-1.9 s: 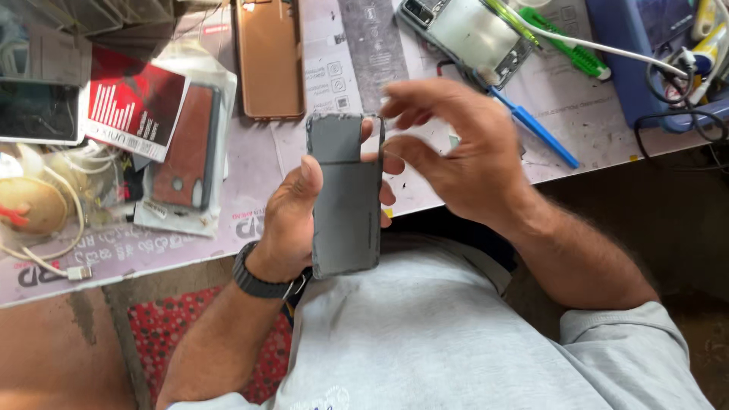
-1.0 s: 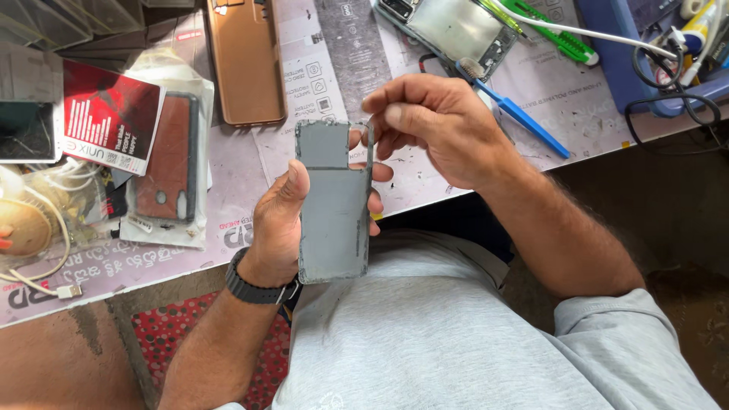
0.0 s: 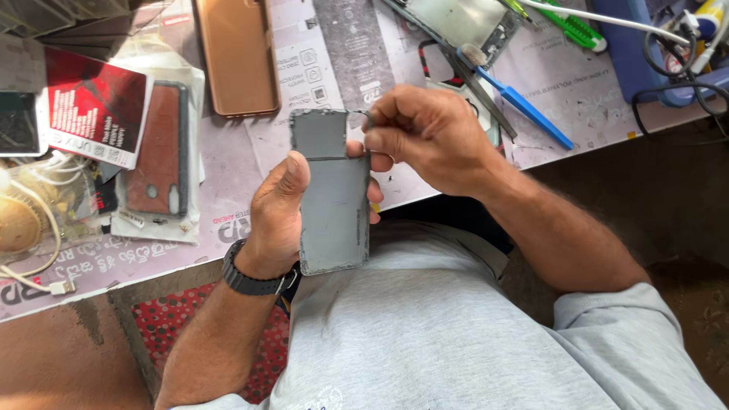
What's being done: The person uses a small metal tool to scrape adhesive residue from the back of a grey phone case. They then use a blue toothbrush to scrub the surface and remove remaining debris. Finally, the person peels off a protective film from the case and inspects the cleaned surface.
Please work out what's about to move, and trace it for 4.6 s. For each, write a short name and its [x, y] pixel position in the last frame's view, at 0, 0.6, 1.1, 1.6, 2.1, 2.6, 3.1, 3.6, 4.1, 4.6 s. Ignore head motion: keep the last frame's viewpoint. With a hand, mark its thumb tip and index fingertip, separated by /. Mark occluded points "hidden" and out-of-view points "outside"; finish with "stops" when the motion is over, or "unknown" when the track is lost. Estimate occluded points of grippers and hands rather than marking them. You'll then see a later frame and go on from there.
grey and blue phone back panel: [333, 191] [307, 179] [343, 147] [295, 153] [316, 156] [270, 125] [311, 111] [290, 144] [328, 143] [354, 139]
left hand: [288, 158]/[357, 147] [267, 137]/[331, 99] [259, 155]/[299, 92] [199, 141]/[289, 81] [228, 145]/[299, 53] [198, 133]/[280, 77] [291, 137]/[250, 84] [256, 136]/[289, 73] [323, 119]/[325, 80] [334, 97]/[334, 121]
right hand: [380, 130]/[375, 129] [355, 267]/[332, 231] [363, 193]/[372, 150] [397, 183]/[390, 177] [278, 211]/[263, 95] [357, 212]/[365, 145] [369, 167]/[359, 146] [420, 157]/[392, 110] [515, 70]/[386, 80] [408, 132]/[413, 120]

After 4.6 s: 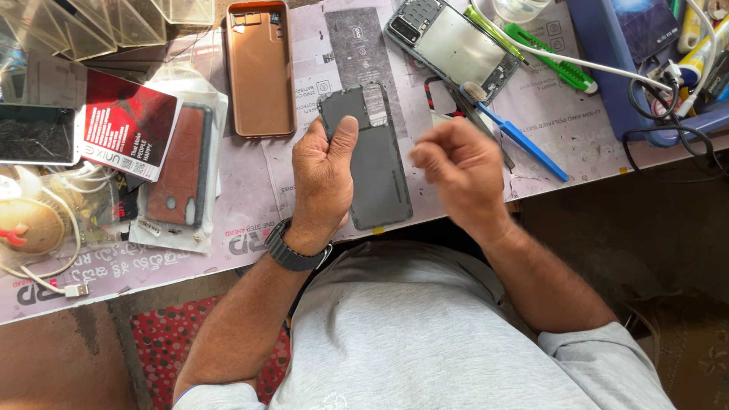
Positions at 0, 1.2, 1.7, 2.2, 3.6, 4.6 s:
grey and blue phone back panel: [367, 157] [376, 188] [381, 187] [380, 191] [399, 136] [315, 137]
left hand: [352, 119]/[349, 140] [358, 146]/[364, 142] [361, 145]/[368, 153] [361, 137]/[357, 153] [369, 183]/[364, 192] [323, 185]/[344, 110]
right hand: [415, 154]/[419, 144] [376, 148]/[384, 141] [430, 105]/[431, 126] [385, 142]/[392, 141] [426, 90]/[427, 92] [437, 130]/[401, 128]

